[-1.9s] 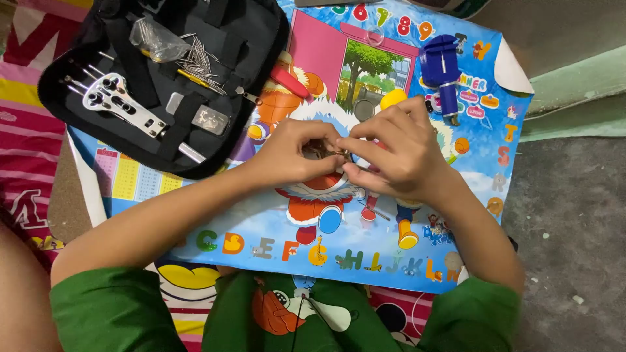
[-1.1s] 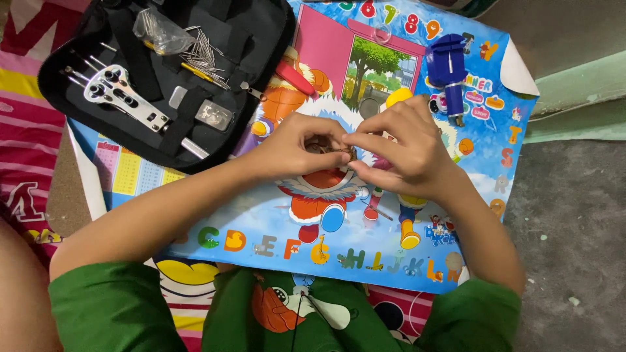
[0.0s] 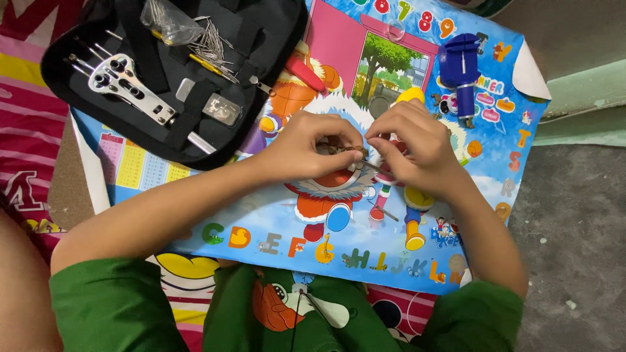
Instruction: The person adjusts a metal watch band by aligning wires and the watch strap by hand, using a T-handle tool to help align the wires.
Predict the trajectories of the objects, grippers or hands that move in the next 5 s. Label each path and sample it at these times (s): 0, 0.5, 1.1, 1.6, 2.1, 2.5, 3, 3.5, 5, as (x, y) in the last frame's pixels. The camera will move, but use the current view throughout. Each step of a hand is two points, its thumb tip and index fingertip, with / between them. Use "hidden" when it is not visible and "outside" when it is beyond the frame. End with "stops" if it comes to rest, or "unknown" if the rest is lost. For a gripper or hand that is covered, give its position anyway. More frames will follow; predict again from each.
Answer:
gold metal-band wristwatch: (337, 148) (333, 135) (336, 138) (338, 141) (323, 121) (317, 104) (323, 104) (325, 119) (342, 147)
left hand: (357, 154)/(362, 150) (358, 141)/(364, 136) (355, 140)/(362, 136) (354, 142)/(359, 140) (349, 125)/(354, 121) (343, 105)/(348, 100) (344, 109)/(349, 100) (350, 119)/(356, 114) (356, 147)/(361, 139)
right hand: (370, 135)/(364, 138) (370, 128)/(366, 126) (367, 133)/(365, 137) (363, 135)/(367, 143) (368, 138)/(369, 140) (324, 156)/(332, 155) (331, 142)/(336, 155) (347, 158)/(335, 151) (364, 133)/(362, 142)

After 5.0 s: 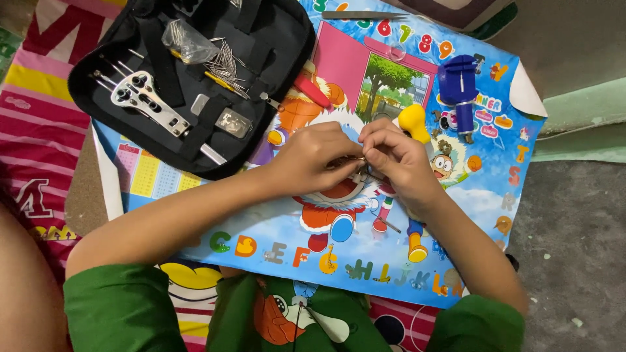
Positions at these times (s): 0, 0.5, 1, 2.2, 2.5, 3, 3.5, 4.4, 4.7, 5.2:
gold metal-band wristwatch: (344, 161) (344, 161) (340, 153) (342, 155) (342, 153) (357, 169) (361, 168) (333, 145) (343, 151) (356, 161)
small metal T-shaped hammer tool: (370, 176) (370, 176) (370, 176) (370, 176) (370, 176) (370, 176) (370, 176) (384, 179) (390, 169) (383, 171)
left hand: (358, 161)/(362, 154) (358, 159)/(361, 153) (355, 154)/(359, 149) (360, 163)/(364, 155) (358, 158)/(362, 151) (358, 157)/(361, 162) (363, 158)/(365, 158) (348, 142)/(345, 135) (333, 160)/(332, 160) (346, 152)/(341, 157)
right hand: (366, 148)/(364, 157) (366, 146)/(363, 155) (361, 156)/(357, 149) (366, 159)/(361, 155) (367, 156)/(361, 153) (370, 178)/(364, 172) (369, 172)/(370, 165) (380, 183)/(383, 173) (390, 173)/(393, 168) (384, 177)/(379, 169)

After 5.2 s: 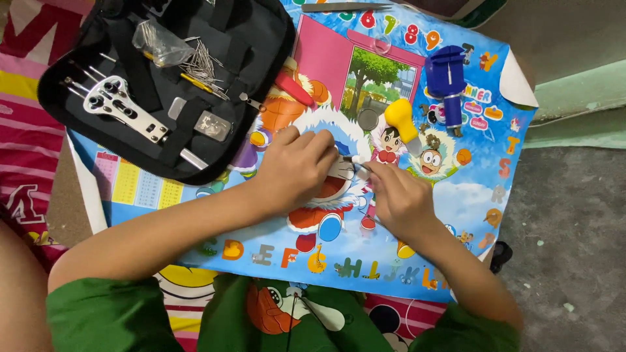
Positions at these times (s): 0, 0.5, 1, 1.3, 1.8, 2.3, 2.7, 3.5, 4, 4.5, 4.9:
gold metal-band wristwatch: (341, 158) (330, 157) (329, 157) (328, 158) (327, 157) (326, 157) (324, 157) (346, 182) (341, 180) (356, 193) (356, 196)
small metal T-shaped hammer tool: (368, 169) (362, 170) (362, 165) (369, 166) (360, 166) (368, 162) (369, 154) (382, 167) stops
left hand: (331, 150)/(327, 155) (333, 153)/(329, 153) (333, 155)/(329, 156) (333, 155)/(331, 156) (335, 155)/(331, 157) (335, 155)/(331, 154) (338, 154)/(332, 154) (354, 178)/(353, 175) (352, 184)/(359, 177) (351, 183)/(353, 183) (353, 186)/(352, 189)
right hand: (371, 174)/(366, 165) (365, 173)/(360, 169) (369, 171)/(360, 169) (374, 171)/(367, 164) (369, 168)/(358, 164) (376, 168)/(365, 162) (374, 159)/(376, 154) (358, 187)/(360, 177) (360, 186)/(360, 177) (357, 202)/(359, 187) (358, 197)/(363, 194)

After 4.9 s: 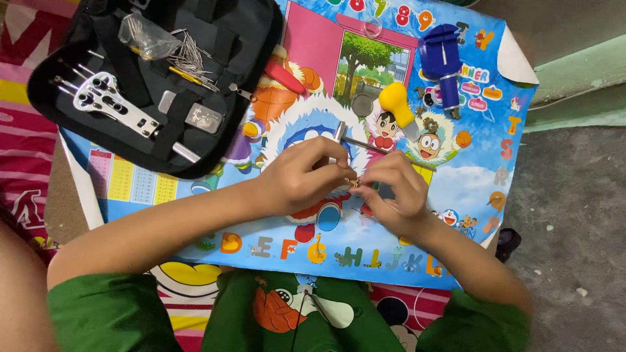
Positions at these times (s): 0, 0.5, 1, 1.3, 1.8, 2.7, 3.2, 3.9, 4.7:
gold metal-band wristwatch: (352, 182) (353, 184) (354, 189) (353, 185) (354, 179) (368, 154) (362, 143) (362, 147) (350, 174)
left hand: (348, 172)/(348, 175) (346, 175)/(342, 178) (345, 183)/(346, 183) (346, 183)/(345, 182) (343, 168)/(341, 175) (341, 163)/(348, 155) (340, 152)/(346, 137) (340, 150)/(350, 135) (359, 190)/(363, 169)
right hand: (354, 183)/(359, 180) (353, 186)/(357, 187) (352, 195)/(359, 195) (351, 192)/(357, 192) (351, 186)/(366, 183) (419, 154)/(415, 152) (408, 145)/(413, 145) (382, 162)/(399, 152) (360, 183)/(366, 173)

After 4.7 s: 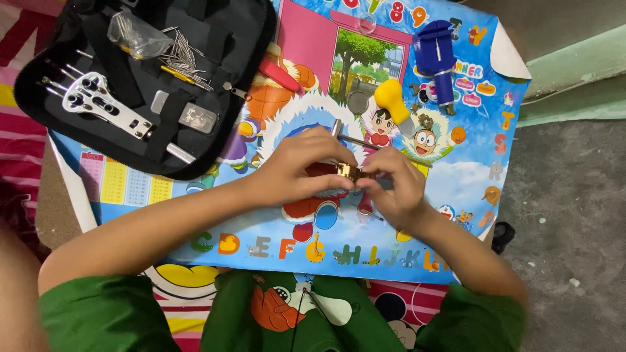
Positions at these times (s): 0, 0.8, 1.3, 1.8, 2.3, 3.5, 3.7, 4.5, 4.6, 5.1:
gold metal-band wristwatch: (347, 171) (346, 169) (339, 156) (339, 160) (340, 161) (350, 164) (345, 164) (342, 183) (338, 180) (332, 185)
left hand: (357, 188)/(360, 166) (354, 184)/(361, 160) (347, 168)/(358, 142) (346, 176)/(348, 155) (352, 176)/(354, 155) (353, 166)/(361, 156) (352, 171)/(359, 161) (337, 185)/(335, 179) (340, 188)/(336, 179) (348, 194)/(338, 190)
right hand: (357, 181)/(363, 171) (356, 176)/(357, 167) (355, 170)/(362, 158) (347, 167)/(352, 163) (349, 168)/(353, 160) (357, 161)/(378, 152) (354, 163)/(371, 155) (350, 173)/(358, 168) (350, 172)/(360, 166) (342, 184)/(354, 188)

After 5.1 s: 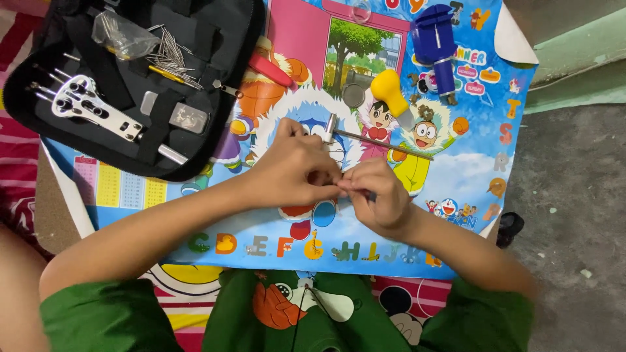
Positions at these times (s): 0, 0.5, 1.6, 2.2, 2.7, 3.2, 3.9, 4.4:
gold metal-band wristwatch: (328, 181) (326, 178) (340, 164) (346, 157) (342, 154) (344, 156) (337, 167) (340, 168)
left hand: (345, 190)/(334, 186) (338, 188)/(322, 190) (338, 178)/(336, 173) (340, 168)/(335, 169) (336, 165)/(328, 165) (330, 167)/(332, 167) (331, 178)/(331, 167) (336, 176)/(327, 163)
right hand: (338, 180)/(350, 184) (337, 189)/(335, 179) (335, 182)/(342, 175) (344, 174)/(349, 172) (345, 168)/(342, 166) (345, 172)/(343, 172) (346, 173)/(344, 162) (347, 176)/(347, 161)

